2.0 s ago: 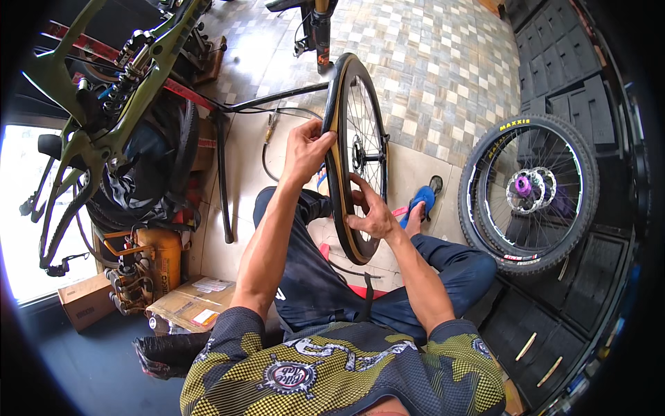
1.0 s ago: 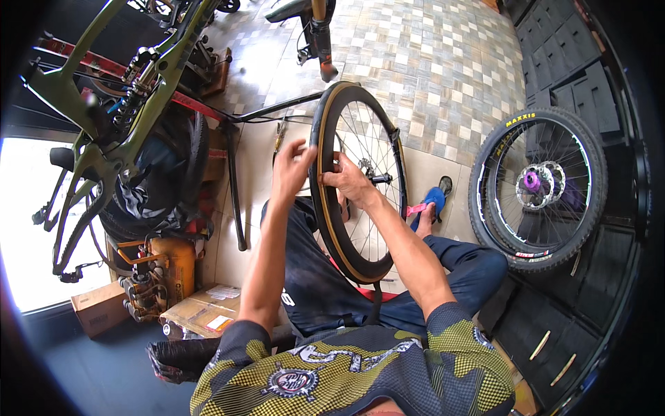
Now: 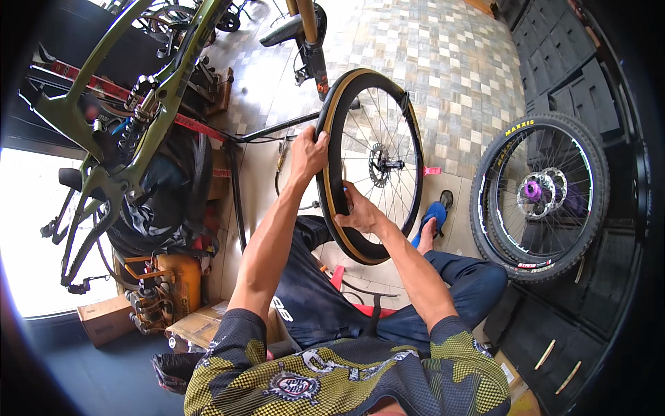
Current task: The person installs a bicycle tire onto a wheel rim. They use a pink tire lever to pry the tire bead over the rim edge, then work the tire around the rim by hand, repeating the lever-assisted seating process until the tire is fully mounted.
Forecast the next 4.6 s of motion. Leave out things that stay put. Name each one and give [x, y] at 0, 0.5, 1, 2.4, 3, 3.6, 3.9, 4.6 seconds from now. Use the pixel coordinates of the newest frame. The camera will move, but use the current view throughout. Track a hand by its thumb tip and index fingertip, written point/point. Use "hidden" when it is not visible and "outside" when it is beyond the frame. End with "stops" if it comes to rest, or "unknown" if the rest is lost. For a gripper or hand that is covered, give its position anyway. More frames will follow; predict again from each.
black bicycle wheel with tan-wall tire: [370, 166] [375, 172] [375, 171] [386, 168] [384, 182] [385, 184] [374, 204] [372, 194]
pink tire lever: [432, 171] [441, 169] [436, 164] [448, 114] [448, 114] [417, 97] [384, 117] [370, 117]
black tire lever: [405, 106] [411, 105] [407, 103] [412, 98] [391, 126] [361, 201] [353, 240] [344, 248]
left hand: [326, 131]/[319, 138] [335, 136]/[330, 142] [331, 153]/[335, 157] [362, 150]/[344, 152] [368, 127]/[359, 127] [345, 214]/[342, 201] [339, 267]/[333, 245] [353, 117]/[341, 131]
right hand: [332, 223]/[334, 184] [338, 238]/[339, 201] [348, 251]/[345, 210] [339, 231]/[338, 196] [337, 263]/[340, 218] [374, 248]/[375, 235] [403, 130]/[407, 122] [403, 113]/[391, 124]

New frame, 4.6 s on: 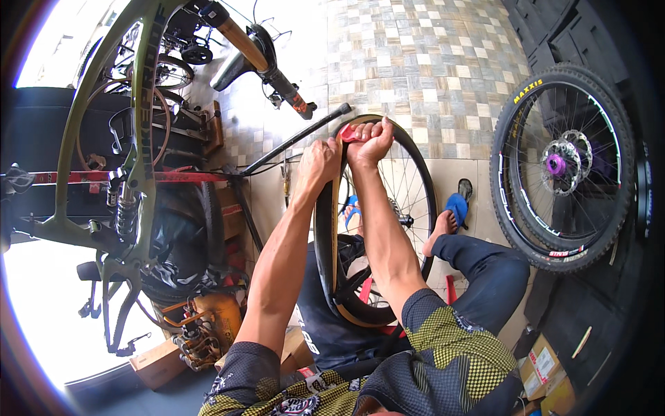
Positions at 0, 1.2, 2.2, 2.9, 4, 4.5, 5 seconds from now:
black bicycle wheel with tan-wall tire: [374, 218] [377, 216] [410, 182] [407, 214] [409, 201] [419, 240] [400, 245]
pink tire lever: [351, 133] [373, 139] [487, 182] [400, 224] hidden [341, 228] [322, 244]
black tire lever: [353, 282] [372, 291] hidden hidden hidden hidden [477, 249]
left hand: [334, 138]/[327, 154] [390, 110]/[396, 123] [366, 183]/[384, 134] [400, 233]/[392, 183] [415, 201]/[389, 177] [403, 256]/[405, 234] [406, 289]/[396, 265]
right hand: [388, 117]/[377, 135] [412, 130]/[409, 149] [497, 147]/[513, 103] [424, 196]/[412, 188] [402, 249]/[405, 227] [464, 240]/[464, 211] [426, 284]/[434, 258]

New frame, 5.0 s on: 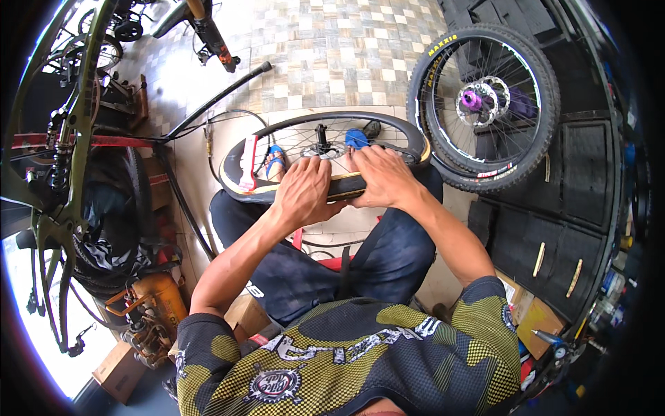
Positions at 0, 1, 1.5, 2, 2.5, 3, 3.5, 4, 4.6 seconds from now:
black bicycle wheel with tan-wall tire: [324, 156] [330, 159] [332, 152] [320, 148] [320, 139] [324, 123] [308, 126] [312, 116] [299, 104]
pink tire lever: [248, 162] [246, 166] [259, 153] [278, 147] [306, 132] [226, 112] [205, 112] [208, 119] [199, 116]
black tire lever: [400, 152] [397, 155] [407, 147] [404, 146] [388, 129] [373, 113] [316, 132] [313, 122] [314, 102]
left hand: [337, 201]/[323, 175] [334, 198]/[331, 184] [296, 201]/[293, 175] [291, 193]/[272, 166] [258, 166]/[252, 151] [254, 165]/[240, 126] [221, 161]/[224, 140] [226, 163]/[227, 143] [230, 153]/[229, 132]
right hand: [357, 195]/[359, 165] [351, 191]/[357, 176] [359, 192]/[365, 159] [343, 193]/[342, 166] [374, 172]/[371, 153] [277, 144]/[278, 136] [353, 158]/[368, 133] [356, 134]/[361, 120] [355, 114]/[359, 98]

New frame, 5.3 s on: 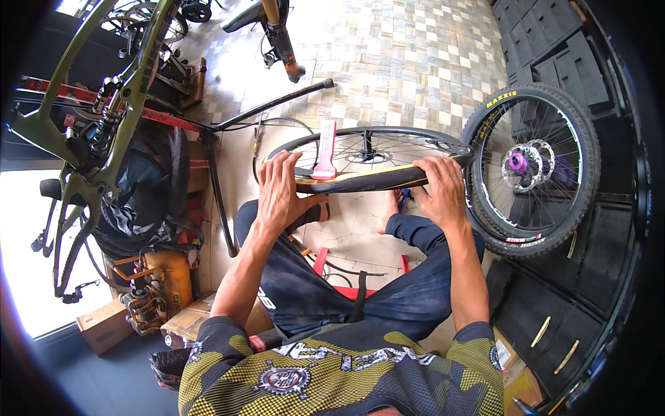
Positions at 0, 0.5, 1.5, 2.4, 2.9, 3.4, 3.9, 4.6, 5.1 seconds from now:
black bicycle wheel with tan-wall tire: [369, 159] [354, 155] [376, 193] [358, 187] [359, 181] [350, 181] [349, 178] [353, 167] [347, 159]
pink tire lever: [325, 150] [331, 133] [446, 107] [392, 97] stops
black tire lever: hidden hidden [371, 166] hidden hidden [398, 125] [399, 136] [349, 135] [343, 136]
left hand: [322, 195]/[306, 161] [310, 166]/[312, 138] [340, 173]/[322, 184] [304, 156]/[299, 168] [304, 148]/[299, 153] [303, 144]/[297, 154] [297, 142]/[287, 149] [302, 138]/[295, 144] [296, 143]/[290, 149]
right hand: [413, 185]/[417, 163] [386, 205]/[389, 174] [392, 108]/[385, 111] [301, 145]/[313, 136] [302, 143]/[312, 135] [407, 82]/[407, 82] [400, 141]/[407, 149] [348, 140]/[342, 146] [341, 139]/[342, 135]

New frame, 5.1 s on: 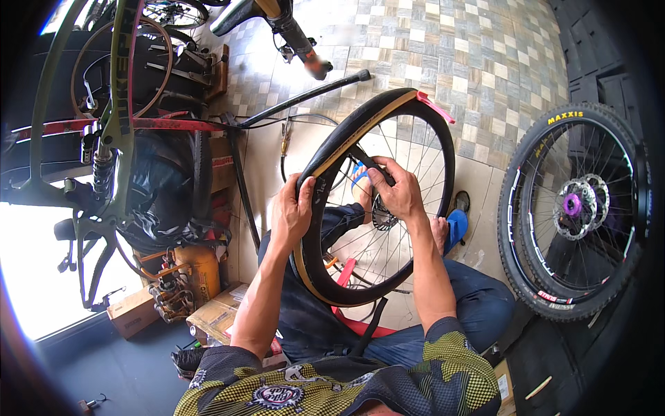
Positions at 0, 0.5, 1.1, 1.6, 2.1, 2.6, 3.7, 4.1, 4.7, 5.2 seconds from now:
black bicycle wheel with tan-wall tire: [374, 198] [369, 186] [362, 181] [356, 196] [357, 205] [359, 212] [365, 213] [361, 219] [368, 219] [369, 220]
black tire lever: [372, 165] [354, 174] [342, 179] [349, 170] [336, 187] hidden [349, 168] [353, 164] [360, 172] [366, 179]
left hand: [310, 178]/[306, 180] [306, 182]/[304, 185] [308, 185]/[307, 184] [319, 177]/[319, 179] [314, 176]/[314, 184] [320, 170]/[322, 181] [322, 179]/[323, 186] [327, 177]/[328, 190] [343, 169]/[343, 181] [347, 176]/[347, 183]
right hand: [369, 171]/[372, 162] [348, 178]/[348, 170] [336, 185]/[343, 176] [342, 176]/[354, 166] [327, 192]/[344, 184] [332, 178]/[346, 170] [341, 166]/[350, 158] [349, 170]/[366, 165] [362, 172]/[370, 167] [355, 177]/[365, 170]

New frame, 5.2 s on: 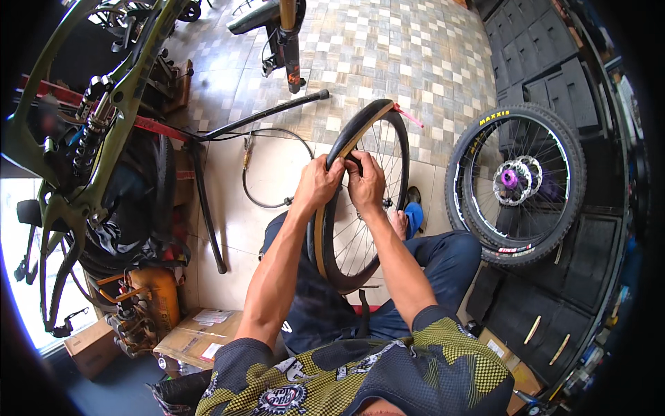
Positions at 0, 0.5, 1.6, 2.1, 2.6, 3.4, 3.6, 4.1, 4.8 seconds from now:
black bicycle wheel with tan-wall tire: [359, 196] [358, 193] [355, 186] [351, 179] [354, 185] [354, 192] [353, 192] [353, 193] [357, 198]
black tire lever: [354, 161] [358, 155] [352, 163] [346, 162] [363, 155] [352, 163] [351, 159] [350, 174] hidden
left hand: [341, 159]/[335, 169] [334, 157]/[329, 170] [324, 162]/[322, 174] [320, 165]/[319, 175] [339, 158]/[335, 174] [335, 172]/[323, 167] [336, 170]/[323, 167] [336, 173]/[326, 167] [337, 164]/[337, 172]
right hand: [347, 160]/[352, 155] [345, 154]/[351, 148] [345, 165]/[349, 157] [335, 162]/[341, 155] [357, 158]/[362, 150] [341, 161]/[347, 157] [345, 160]/[350, 151] [341, 175]/[347, 170] [346, 161]/[355, 157]

